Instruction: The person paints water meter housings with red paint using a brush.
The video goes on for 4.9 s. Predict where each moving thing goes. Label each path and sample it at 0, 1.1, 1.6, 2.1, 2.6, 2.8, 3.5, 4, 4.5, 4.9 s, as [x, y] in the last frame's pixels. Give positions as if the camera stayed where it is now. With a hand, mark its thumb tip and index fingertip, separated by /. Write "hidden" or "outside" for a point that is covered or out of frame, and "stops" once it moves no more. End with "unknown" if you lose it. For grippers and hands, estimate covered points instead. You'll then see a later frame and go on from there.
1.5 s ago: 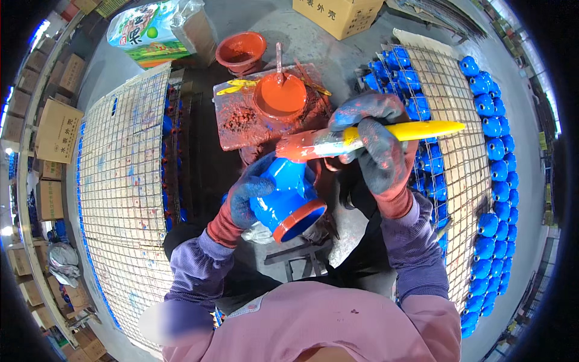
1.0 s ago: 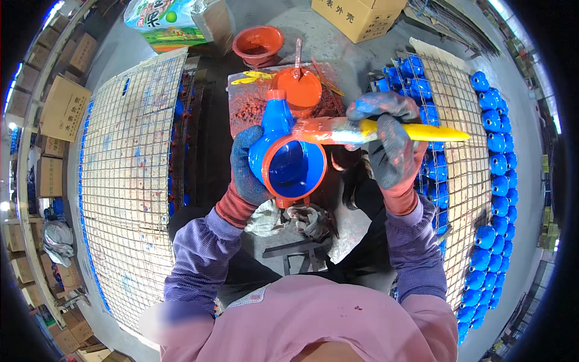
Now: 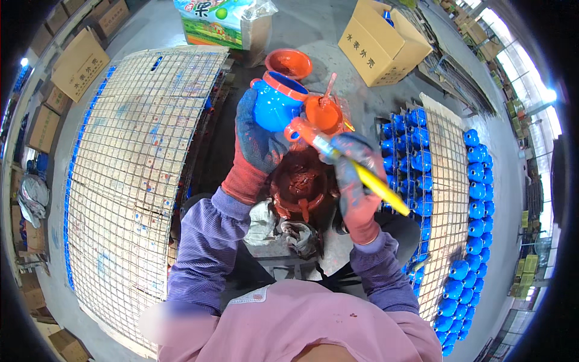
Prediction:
yellow-handled paintbrush: [348, 164] [455, 201] [455, 264] [469, 252] [485, 159] [448, 121] [340, 117] [334, 119] [334, 130] [374, 126]
blue water meter housing: [278, 106] [93, 192] stops
blue water meter housing: [459, 270] [459, 270] [460, 274] [457, 251] [429, 246] [355, 180] [246, 87] [236, 79] [239, 77] [271, 81]
left hand: [244, 93]/[279, 86] [86, 187]/[78, 186] [133, 147]/[139, 125] [283, 159]/[290, 140] [355, 128]/[392, 156] [308, 129]/[359, 146] [200, 88]/[258, 79] [196, 85]/[254, 66] [217, 82]/[266, 72] [225, 80]/[267, 75]
right hand: [336, 165]/[338, 147] [447, 205]/[450, 187] [440, 274]/[447, 261] [466, 246]/[476, 243] [465, 177]/[464, 156] [434, 130]/[429, 102] [339, 121]/[339, 115] [329, 121]/[335, 116] [335, 136]/[334, 126] [376, 126]/[369, 120]

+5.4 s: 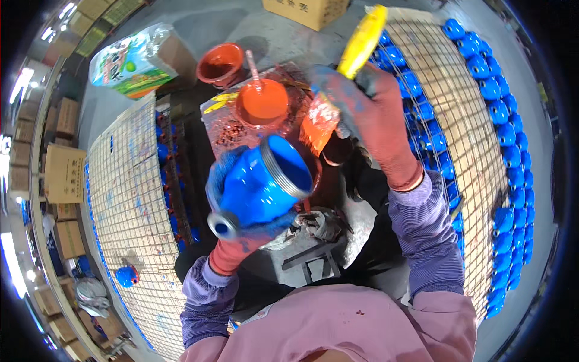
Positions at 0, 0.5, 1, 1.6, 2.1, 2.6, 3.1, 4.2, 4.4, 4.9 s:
yellow-handled paintbrush: [342, 81] [361, 106] [324, 194] [316, 169] [335, 91] [324, 103] [320, 123] [334, 95] [339, 88] [332, 90]
blue water meter housing: [262, 184] [298, 204] [249, 165] [236, 164] [232, 173] [285, 188] [287, 181] [231, 176] [182, 162] [262, 192]
left hand: [294, 215]/[234, 161] [307, 223]/[282, 175] [286, 199]/[229, 140] [184, 166]/[244, 141] [181, 168]/[250, 144] [293, 208]/[270, 163] [290, 203]/[272, 158] [187, 178]/[240, 145] [127, 180]/[158, 142] [243, 186]/[250, 156]
right hand: [321, 79]/[318, 84] [327, 121]/[325, 96] [312, 214]/[308, 190] [307, 178]/[301, 157] [355, 84]/[325, 67] [303, 98]/[325, 112] [305, 136]/[301, 120] [333, 86]/[317, 84] [351, 80]/[329, 73] [328, 78]/[312, 79]

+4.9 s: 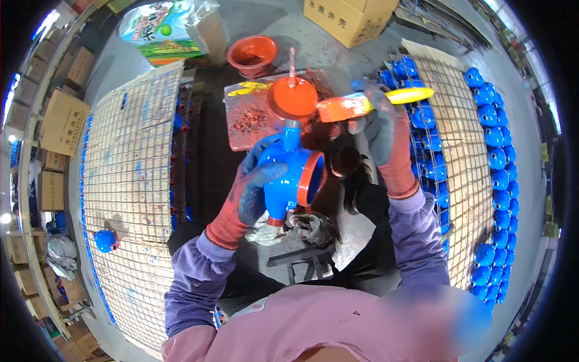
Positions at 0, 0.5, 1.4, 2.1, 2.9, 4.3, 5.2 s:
yellow-handled paintbrush: [373, 102] [338, 121] [359, 141] [353, 119] [391, 125] [286, 185] [256, 132]
blue water meter housing: [289, 176] [318, 189] [303, 168] [287, 193] [287, 178] [189, 138] [167, 151]
left hand: [277, 165]/[283, 141] [321, 208]/[321, 164] [306, 167]/[295, 139] [240, 155]/[317, 162] [248, 146]/[305, 143] [161, 133]/[194, 103] [132, 150]/[168, 113]
right hand: [373, 91]/[358, 88] [324, 125]/[337, 129] [343, 138]/[348, 118] [367, 116]/[343, 102] [383, 124]/[382, 106] [283, 185]/[275, 161] [250, 139]/[240, 112]

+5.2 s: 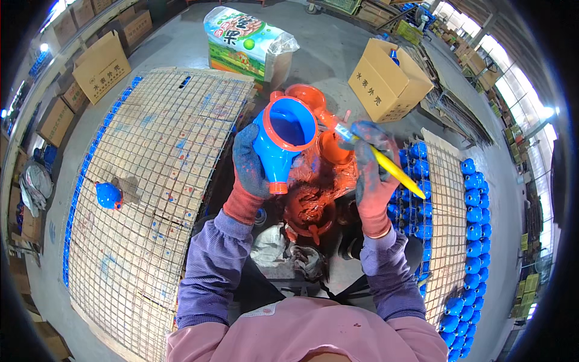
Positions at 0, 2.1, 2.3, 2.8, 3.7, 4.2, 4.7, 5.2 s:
yellow-handled paintbrush: [369, 151] [446, 307] [444, 305] [469, 269] [380, 173] [354, 148] [349, 154] [394, 150]
blue water meter housing: [283, 138] [118, 173] stops
blue water meter housing: [454, 305] [454, 305] [455, 307] [454, 266] [322, 153] [277, 122] [275, 124] [322, 138]
left hand: [242, 121]/[280, 113] [303, 223]/[305, 207] [311, 224]/[316, 211] [353, 207]/[358, 196] [270, 130]/[319, 139] [236, 120]/[295, 121] [233, 127]/[269, 123] [315, 159]/[307, 139]
right hand: [361, 154]/[367, 138] [440, 312]/[444, 303] [438, 311]/[441, 303] [461, 268]/[463, 264] [373, 179]/[374, 155] [348, 152]/[351, 145] [345, 158]/[348, 151] [401, 151]/[392, 142]

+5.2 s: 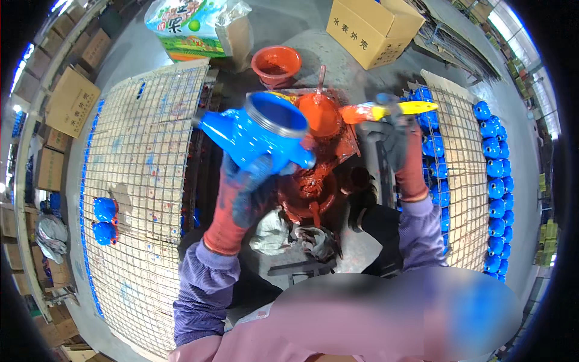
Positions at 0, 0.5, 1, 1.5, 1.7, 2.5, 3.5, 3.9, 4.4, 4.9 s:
yellow-handled paintbrush: [387, 110] [410, 129] [432, 158] [400, 203] [393, 207] [405, 159] [370, 143] [380, 162] [399, 158] [384, 143]
blue water meter housing: [261, 134] [348, 195] [357, 203] [332, 168] [319, 158] [310, 169] [342, 204] [334, 195] [334, 191] [309, 186]
left hand: [264, 160]/[257, 129] [344, 226]/[327, 165] [348, 232]/[349, 176] [348, 207]/[312, 139] [334, 190]/[310, 149] [255, 154]/[334, 158] [327, 227]/[338, 180] [324, 217]/[327, 172] [331, 198]/[325, 168] [288, 172]/[336, 177]
right hand: [396, 111]/[383, 99] [401, 124]/[396, 122] [418, 162]/[416, 136] [380, 226]/[402, 199] [372, 226]/[387, 204] [417, 163]/[408, 140] [361, 145]/[365, 144] [364, 168]/[369, 157] [389, 153]/[387, 141] [382, 140]/[374, 127]

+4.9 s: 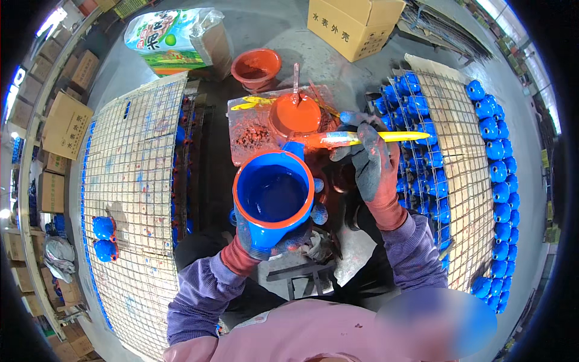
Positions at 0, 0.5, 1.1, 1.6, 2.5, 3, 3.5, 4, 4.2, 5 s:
yellow-handled paintbrush: [362, 138] [352, 135] [370, 125] [371, 124] [345, 158] [366, 151] [356, 142] [377, 155] [391, 148] [370, 161]
blue water meter housing: [274, 195] [257, 189] [206, 143] [285, 187] [307, 195] [300, 190] [299, 219] [307, 212] [300, 193] [268, 160]
left hand: [255, 181]/[310, 181] [238, 171]/[297, 166] [146, 154]/[205, 113] [281, 199]/[271, 159] [309, 216]/[302, 169] [297, 190]/[293, 164] [261, 194]/[319, 183] [275, 188]/[312, 178] [267, 168]/[302, 164] [221, 147]/[265, 134]
right hand: [358, 135]/[349, 121] [350, 133]/[338, 122] [381, 115]/[363, 108] [369, 116]/[356, 112] [326, 168]/[335, 149] [355, 148]/[354, 129] [381, 135]/[350, 131] [387, 145]/[375, 131] [398, 143]/[386, 126] [367, 154]/[364, 141]

